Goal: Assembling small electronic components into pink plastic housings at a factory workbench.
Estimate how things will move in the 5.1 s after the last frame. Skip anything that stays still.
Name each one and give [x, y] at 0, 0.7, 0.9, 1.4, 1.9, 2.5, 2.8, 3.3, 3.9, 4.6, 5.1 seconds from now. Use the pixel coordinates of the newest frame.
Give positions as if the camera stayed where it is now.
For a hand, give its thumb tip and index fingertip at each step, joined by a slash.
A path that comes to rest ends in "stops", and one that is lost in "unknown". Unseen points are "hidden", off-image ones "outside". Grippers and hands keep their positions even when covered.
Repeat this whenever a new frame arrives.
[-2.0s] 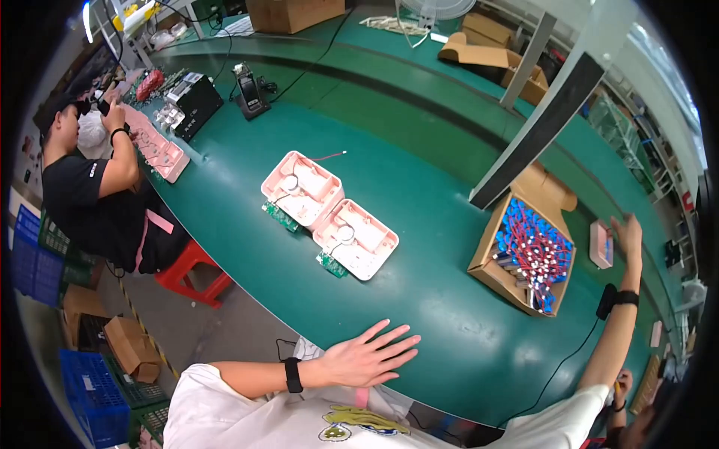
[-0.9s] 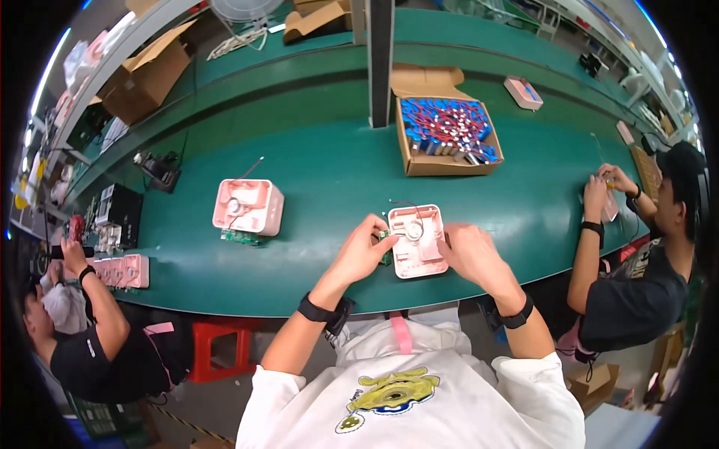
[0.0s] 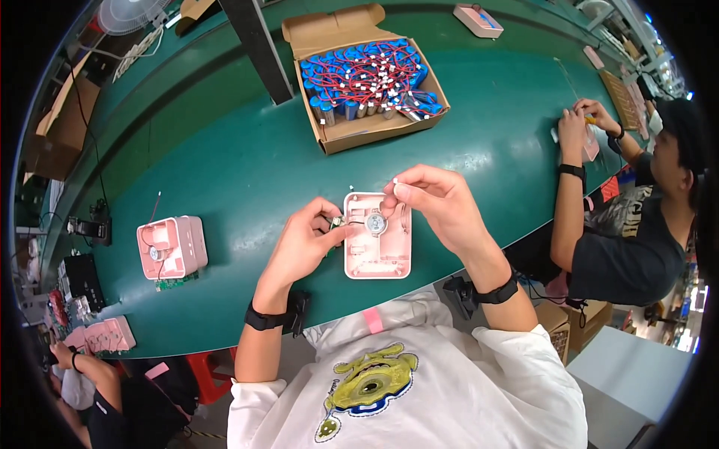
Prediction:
pink plastic housing with wired circuit board: [377, 235] [369, 239] [362, 247] [369, 243] [371, 242] [381, 237] [387, 237] [392, 243] [395, 238] [390, 243] [382, 249]
blue-capped battery with wire lead: hidden hidden hidden hidden hidden hidden [421, 105] [460, 99] [441, 226] [395, 223] [367, 212]
left hand: [348, 230]/[337, 220] [334, 237]/[332, 223] [335, 238]/[331, 226] [347, 237]/[342, 224] [348, 236]/[347, 225] [348, 235]/[343, 224] [355, 239]/[349, 225] [362, 233]/[355, 220] [366, 219]/[358, 210] [361, 241]/[356, 228] [357, 236]/[350, 227]
right hand: [397, 188]/[389, 190] [364, 226]/[364, 226] [352, 233]/[354, 228] [364, 224]/[364, 223] [368, 225]/[367, 226] [437, 140]/[434, 131] [444, 112]/[446, 102] [503, 39]/[481, 27] [444, 178]/[419, 171] [387, 190]/[369, 176] [372, 228]/[376, 219]

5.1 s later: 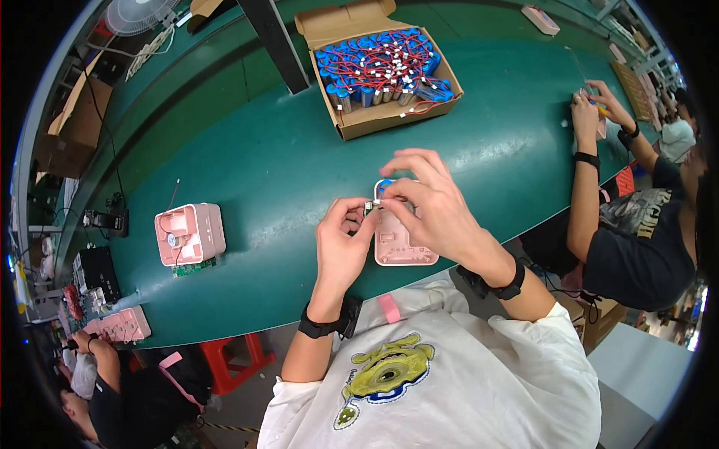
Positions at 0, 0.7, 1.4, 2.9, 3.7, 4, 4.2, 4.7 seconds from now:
pink plastic housing with wired circuit board: [401, 227] [396, 218] [431, 224] [472, 191] [563, 142] stops
pink plastic housing with wired circuit board: [183, 235] [183, 235] [183, 235] [183, 235] [282, 259] [376, 246] [388, 240] [394, 231]
blue-capped battery with wire lead: [388, 187] [395, 178] [434, 182] [480, 169] [534, 159] stops
left hand: [377, 213]/[371, 206] [379, 214]/[376, 200] [396, 201]/[387, 191] [148, 265]/[139, 259] [243, 229]/[246, 224] [352, 212]/[358, 208] [368, 207]/[376, 201] [339, 205]/[334, 189]
right hand: [392, 204]/[396, 194] [395, 206]/[397, 202] [444, 187]/[445, 172] [486, 206]/[503, 165] [447, 223]/[438, 203] [421, 252]/[412, 236] [437, 234]/[430, 220] [438, 199]/[428, 196]

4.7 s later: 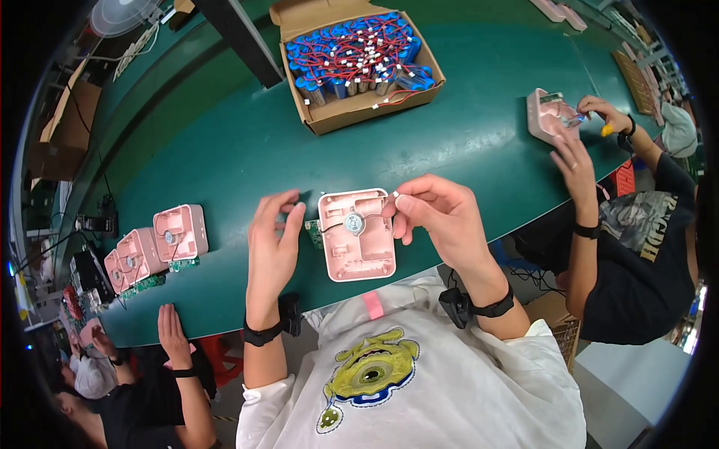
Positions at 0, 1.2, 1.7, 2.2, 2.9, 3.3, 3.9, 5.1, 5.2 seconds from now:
pink plastic housing with wired circuit board: [357, 233] [357, 234] [351, 238] [347, 244] [354, 240] [364, 236] [380, 239] [372, 241] [372, 242]
blue-capped battery with wire lead: hidden hidden hidden hidden hidden hidden [396, 77] [356, 216] [355, 218]
right hand: [401, 199]/[390, 196] [395, 186]/[392, 177] [345, 227]/[346, 224] [339, 234]/[338, 234] [344, 227]/[340, 222] [397, 173]/[393, 162] [405, 73]/[401, 69] [359, 202]/[351, 194] [357, 207]/[349, 199]

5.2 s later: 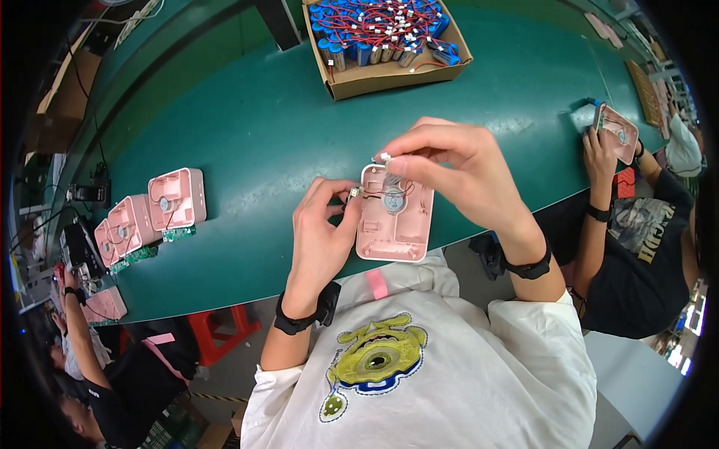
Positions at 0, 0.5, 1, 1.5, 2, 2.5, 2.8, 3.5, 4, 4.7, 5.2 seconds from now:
pink plastic housing with wired circuit board: [395, 213] [383, 219] [385, 221] [383, 219] [391, 216] [400, 207] [403, 210] [422, 202] [536, 110] [614, 136] [614, 136]
stack of pink plastic housings: [131, 222] [131, 222] [131, 222] [131, 222] [131, 222] [131, 222] [131, 222] [131, 222] [131, 222] [131, 222] [137, 239]
pink plastic housing with wired circuit board: [106, 241] [106, 241] [106, 241] [106, 241] [106, 241] [106, 241] [106, 241] [106, 241] [106, 241] [111, 272] [109, 265]
blue-capped battery with wire lead: [393, 180] hidden hidden hidden [417, 177] [407, 183] [401, 176] [370, 152] [520, 67] [598, 91] [598, 91]
left hand: [356, 199]/[355, 186] [356, 203]/[354, 190] [356, 206]/[356, 188] [356, 210]/[358, 192] [362, 176]/[370, 163] [370, 189]/[367, 176] [369, 190]/[366, 176] [424, 288]/[419, 254] [175, 305]/[163, 300] [94, 283]/[98, 285] [95, 261]/[101, 261]
right hand: [397, 167]/[387, 157] [378, 196]/[379, 198] [379, 200]/[378, 201] [376, 199]/[375, 201] [427, 185]/[399, 170] [430, 193]/[415, 165] [426, 234]/[446, 170] [429, 267]/[468, 206] [544, 161]/[576, 130] [210, 300]/[166, 252] [183, 256]/[144, 217]

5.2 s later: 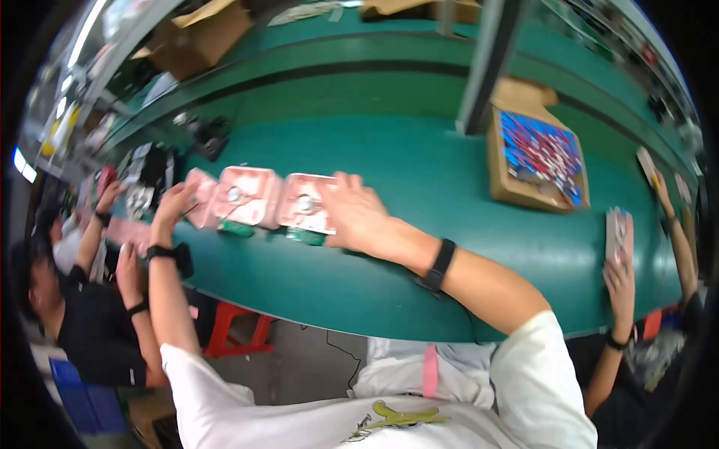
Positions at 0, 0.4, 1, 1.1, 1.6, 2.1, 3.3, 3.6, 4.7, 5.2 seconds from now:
pink plastic housing with wired circuit board: [311, 204] [366, 203] [482, 245] [494, 258] [486, 262] [489, 269] [493, 276] [496, 275] stops
stack of pink plastic housings: [247, 198] [309, 190] [344, 186] stops
pink plastic housing with wired circuit board: [200, 198] [253, 183] [278, 174] stops
left hand: [196, 182]/[198, 188] [252, 166]/[243, 184] [245, 163]/[235, 162] [363, 204]/[353, 201] [516, 281]/[505, 267] [517, 262]/[510, 252] [508, 254]/[506, 244] [513, 253]/[514, 242] [511, 257]/[515, 243] [515, 258]/[517, 246]
right hand: [336, 242]/[321, 187] [430, 256]/[425, 188] [536, 317]/[562, 266] [538, 326]/[567, 278] [557, 281]/[564, 259] [587, 265]/[576, 252] [534, 254]/[536, 253] [527, 251]/[529, 249] [575, 223]/[574, 215] [571, 196]/[569, 189]

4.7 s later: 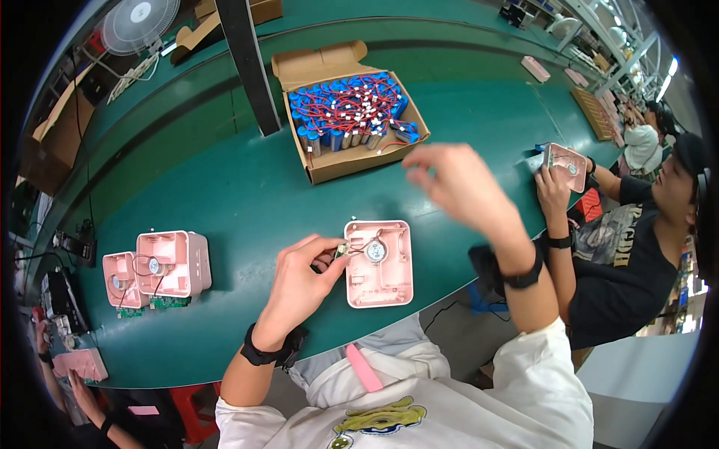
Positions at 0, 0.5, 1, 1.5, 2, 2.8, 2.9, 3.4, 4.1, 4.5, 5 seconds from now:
pink plastic housing with wired circuit board: [379, 264] [383, 263] [384, 268] [380, 266] [380, 267] [372, 274] [372, 274] [367, 282] [376, 279] [389, 276] [442, 237]
blue-capped battery with wire lead: [406, 135] [403, 131] [391, 152] [365, 219] [383, 224] [370, 253] [371, 254] [373, 258] [392, 251] [402, 246] [452, 209]
left hand: [347, 259]/[345, 241] [350, 260]/[347, 245] [348, 261]/[345, 246] [346, 262]/[340, 248] [347, 263]/[341, 250] [345, 267]/[337, 254] [342, 265]/[337, 253] [342, 268]/[340, 256] [348, 264]/[345, 253] [359, 255]/[354, 244] [331, 287]/[308, 264]
right hand: [416, 179]/[412, 168] [401, 147]/[396, 140] [418, 112]/[411, 114] [395, 171]/[390, 169] [392, 196]/[390, 193] [374, 230]/[374, 225] [364, 241]/[365, 236] [352, 269]/[353, 267] [361, 259]/[364, 256] [402, 296]/[389, 230] [441, 264]/[459, 206]

